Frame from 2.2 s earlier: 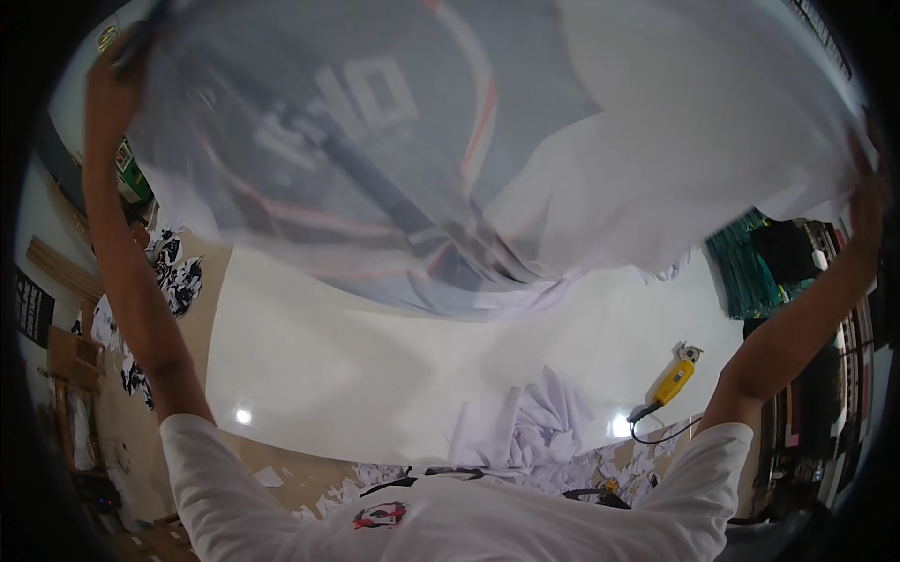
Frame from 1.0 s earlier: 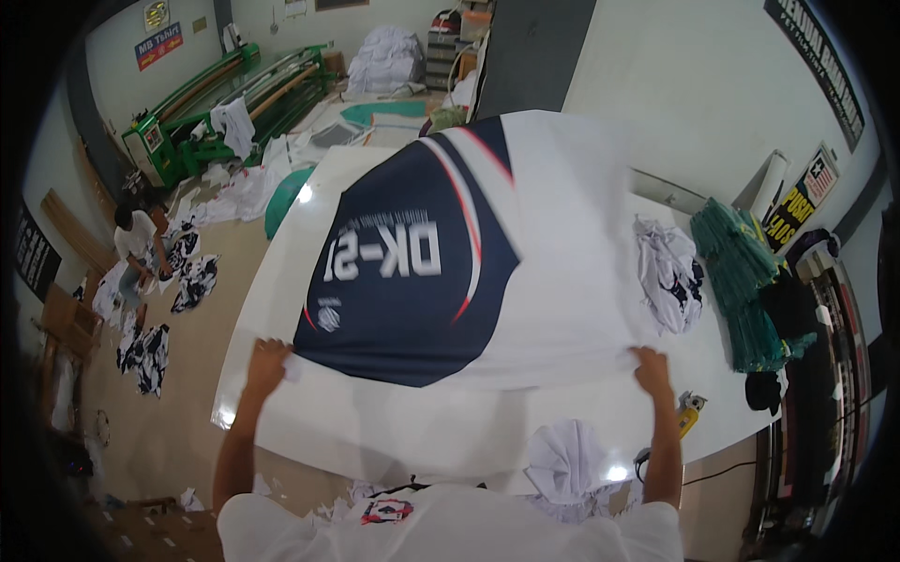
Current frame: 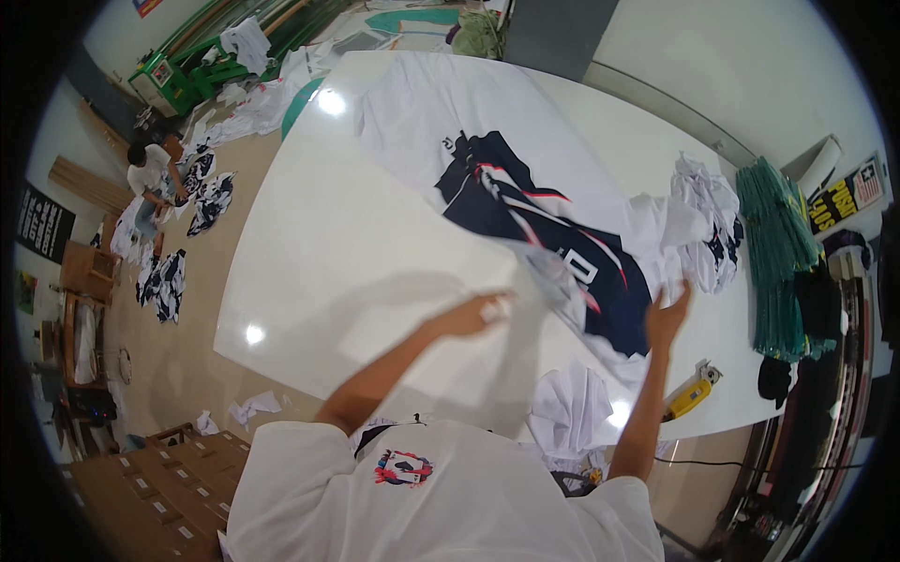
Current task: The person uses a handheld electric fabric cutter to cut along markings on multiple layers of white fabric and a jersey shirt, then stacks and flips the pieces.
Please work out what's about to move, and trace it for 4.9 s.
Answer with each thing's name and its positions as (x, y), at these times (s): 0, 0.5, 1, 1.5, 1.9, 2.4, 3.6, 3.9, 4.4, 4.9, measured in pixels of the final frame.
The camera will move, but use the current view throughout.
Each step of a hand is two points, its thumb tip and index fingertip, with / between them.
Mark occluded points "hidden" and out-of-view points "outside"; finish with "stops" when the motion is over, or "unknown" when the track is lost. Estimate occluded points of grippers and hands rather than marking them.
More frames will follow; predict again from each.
navy and white DK-21 jersey fabric: (534, 225) (546, 212) (563, 203) (585, 45) (581, 184) (579, 203) (563, 214) (563, 215) (568, 212) (574, 221)
yellow electric fabric cutter: (690, 395) (690, 395) (690, 395) (690, 395) (695, 395) (701, 396) (599, 369) (557, 375) (589, 281) (599, 294)
left hand: (496, 320)/(509, 296) (429, 168)/(433, 158) (380, 126)/(387, 111) (212, 11)/outside (242, 233)/(240, 212) (347, 282)/(332, 257) (371, 222)/(346, 207) (357, 234)/(328, 223) (341, 224)/(314, 215) (317, 260)/(293, 249)
right hand: (658, 282)/(684, 265) (596, 299)/(601, 297) (740, 203)/(738, 206) unknown

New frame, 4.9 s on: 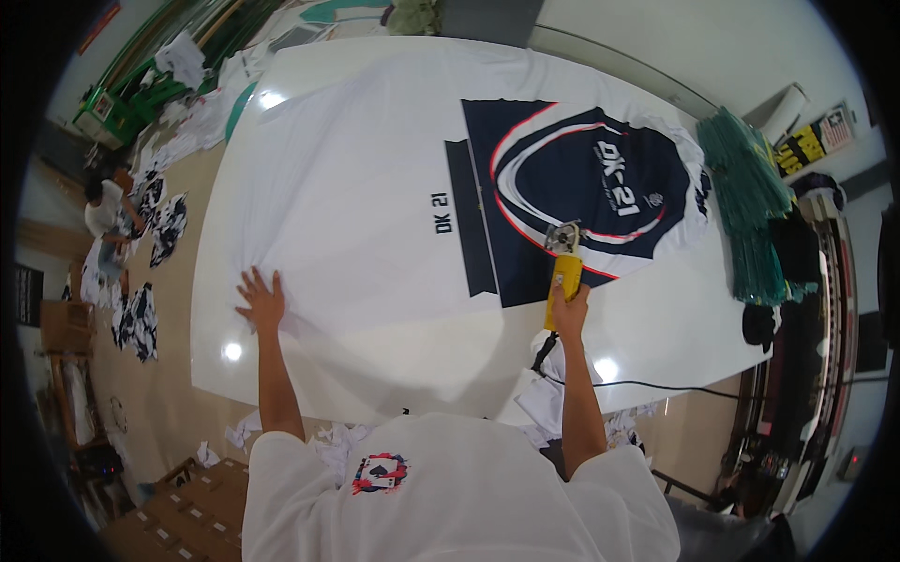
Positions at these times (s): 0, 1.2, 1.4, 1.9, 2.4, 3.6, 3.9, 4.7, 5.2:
yellow electric fabric cutter: (567, 271) (522, 337) (522, 328) (515, 285) (503, 241) (473, 139) (466, 116) (467, 57) (607, 170)
left hand: (277, 275)/(252, 268) (390, 329)/(361, 273) (390, 330)/(362, 274) unknown
right hand: (557, 284)/(571, 287) (515, 358)/(536, 346) (514, 347)/(534, 337) (510, 308)/(530, 298) (501, 263)/(523, 254) (481, 160)/(505, 153) (476, 137)/(499, 129) (469, 74)/(490, 76) (595, 184)/(606, 188)

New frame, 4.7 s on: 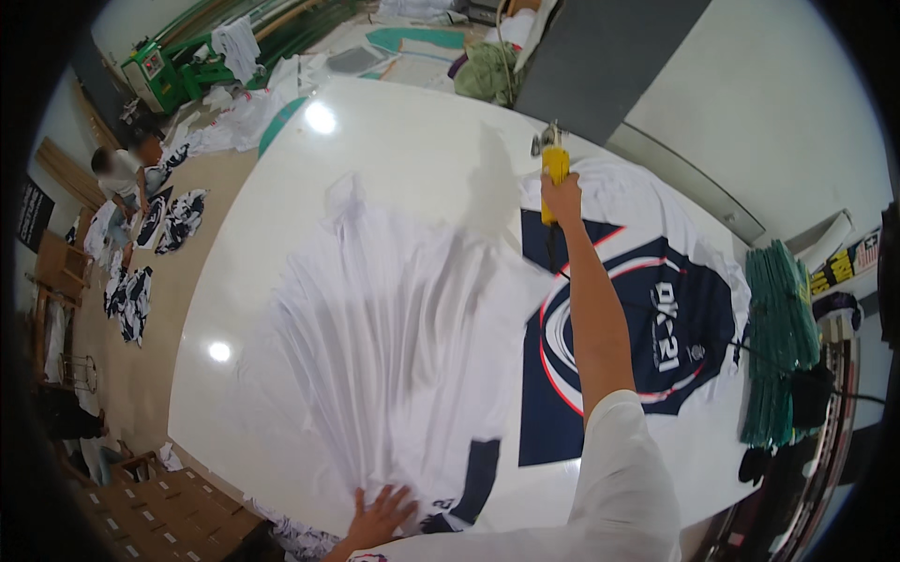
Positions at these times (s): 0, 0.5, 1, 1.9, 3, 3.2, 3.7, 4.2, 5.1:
navy and white DK-21 jersey fabric: (640, 323) (640, 323) (648, 365) (557, 417) (541, 415) (536, 406) (532, 404) (528, 401) hidden
yellow electric fabric cutter: (554, 164) (666, 353) (648, 496) (553, 542) (574, 509) (580, 503) (599, 492) (619, 478) (648, 454)
white fabric offcut with navy strip: (387, 372) (387, 399) (337, 373) stops
left hand: (411, 532)/(414, 498) (369, 379)/(357, 348) (542, 430)/(557, 369) (439, 471)/(472, 409) stops
right hand: (542, 174)/(564, 179) (657, 363)/(664, 359) (639, 504)/(644, 506) (538, 553)/(558, 552) (554, 517)/(568, 525) (559, 509)/(573, 519) (579, 495)/(592, 507) (603, 481)/(616, 494) (634, 461)/(647, 468)

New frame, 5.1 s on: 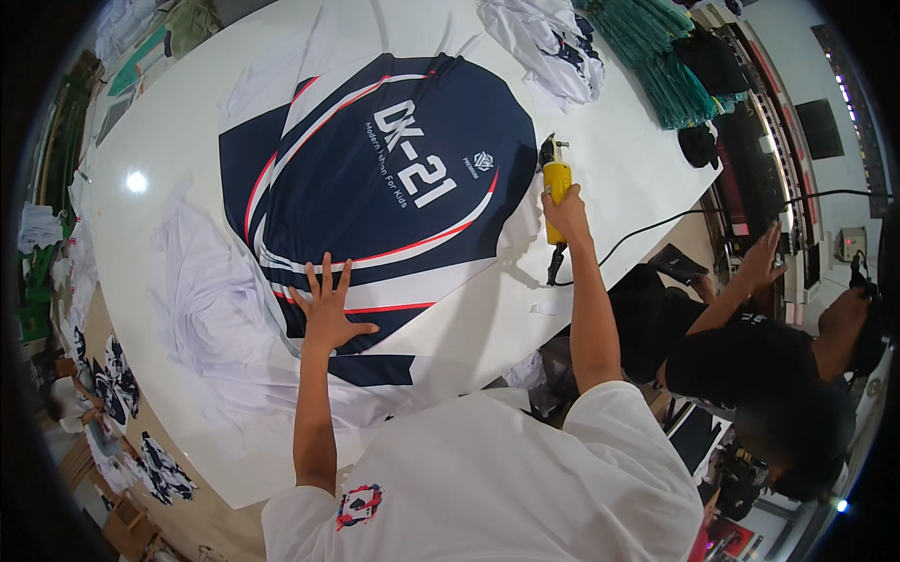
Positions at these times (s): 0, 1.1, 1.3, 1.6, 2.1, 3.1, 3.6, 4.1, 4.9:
navy and white DK-21 jersey fabric: hidden hidden (384, 180) (356, 195) (336, 230) (323, 254) (317, 273) (316, 278) (321, 270)
yellow electric fabric cutter: (557, 180) (552, 139) (552, 137) (570, 177) (554, 263) (517, 332) (509, 328) (507, 342) (502, 339)
right hand: (546, 194)/(568, 194) (547, 157)/(565, 151) (546, 154)/(565, 148) (565, 191)/(582, 188) (553, 285)/(569, 270) (515, 357)/(534, 337) (509, 353)/(526, 330) (506, 366)/(526, 343) (500, 364)/(521, 341)

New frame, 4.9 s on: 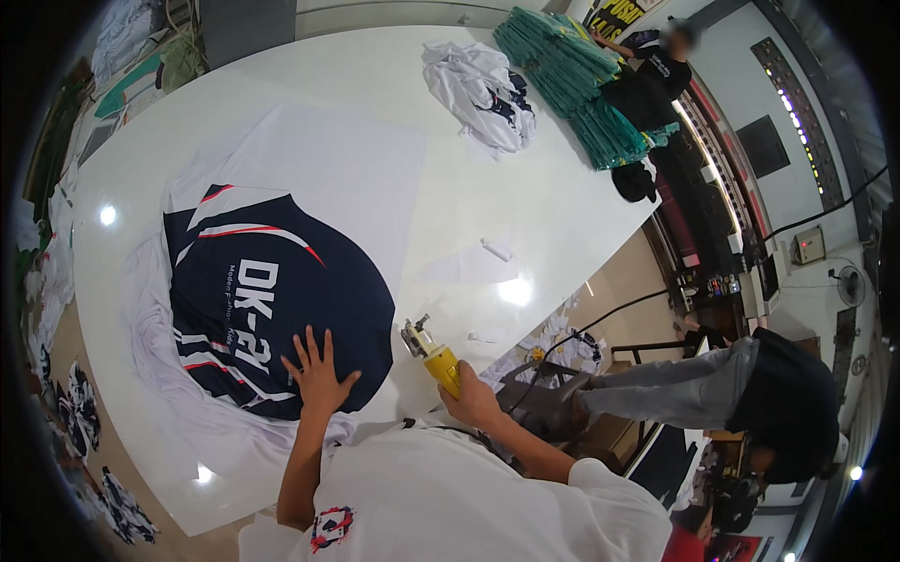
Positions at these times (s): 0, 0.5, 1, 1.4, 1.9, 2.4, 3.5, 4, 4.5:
yellow electric fabric cutter: (442, 365) (439, 362) (439, 359) (430, 338) (425, 325) (416, 294) (370, 230) (342, 213) (326, 206)
left hand: (358, 374)/(326, 332) (356, 397)/(315, 349) (359, 401)/(318, 349) unknown
right hand: (441, 389)/(460, 367) (438, 386)/(457, 366) (440, 381)/(457, 363) (430, 360)/(448, 343) (423, 346)/(442, 333) (418, 315)/(433, 297) (381, 250)/(389, 226) (354, 232)/(362, 209) (331, 226)/(345, 203)

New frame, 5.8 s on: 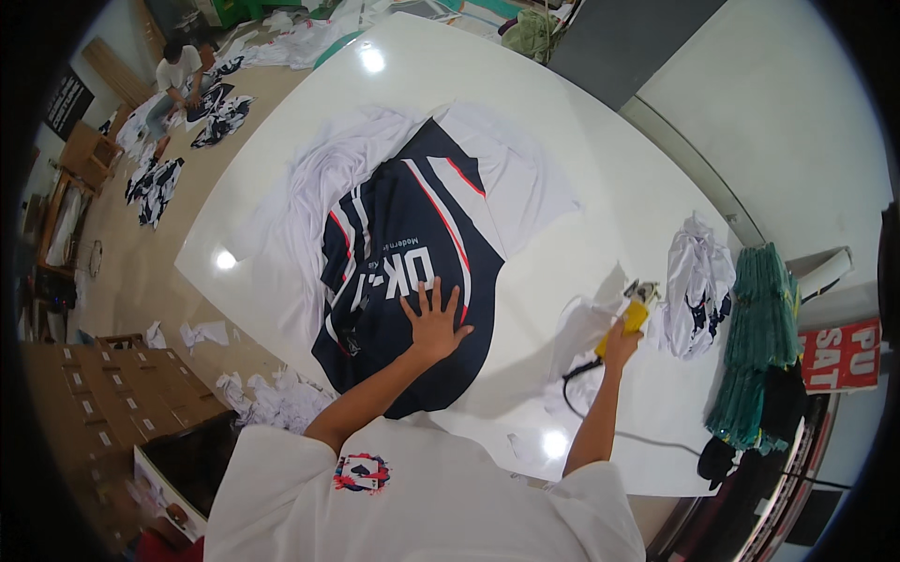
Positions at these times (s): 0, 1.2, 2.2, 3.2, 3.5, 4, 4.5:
navy and white DK-21 jersey fabric: (408, 274) (406, 319) (408, 322) (408, 313) stops
yellow electric fabric cutter: (631, 319) (582, 363) (505, 440) (513, 376) (516, 346) (516, 295) (519, 247)
left hand: (469, 334)/(459, 295) (449, 397)/(429, 344) (449, 412)/(452, 355) (453, 414)/(455, 355) stops
right hand: (621, 319)/(635, 329) (572, 377)/(588, 372) (492, 456)/(517, 446) (501, 392)/(524, 385) (504, 366)/(526, 358) (507, 315)/(529, 312) (509, 265)/(532, 262)

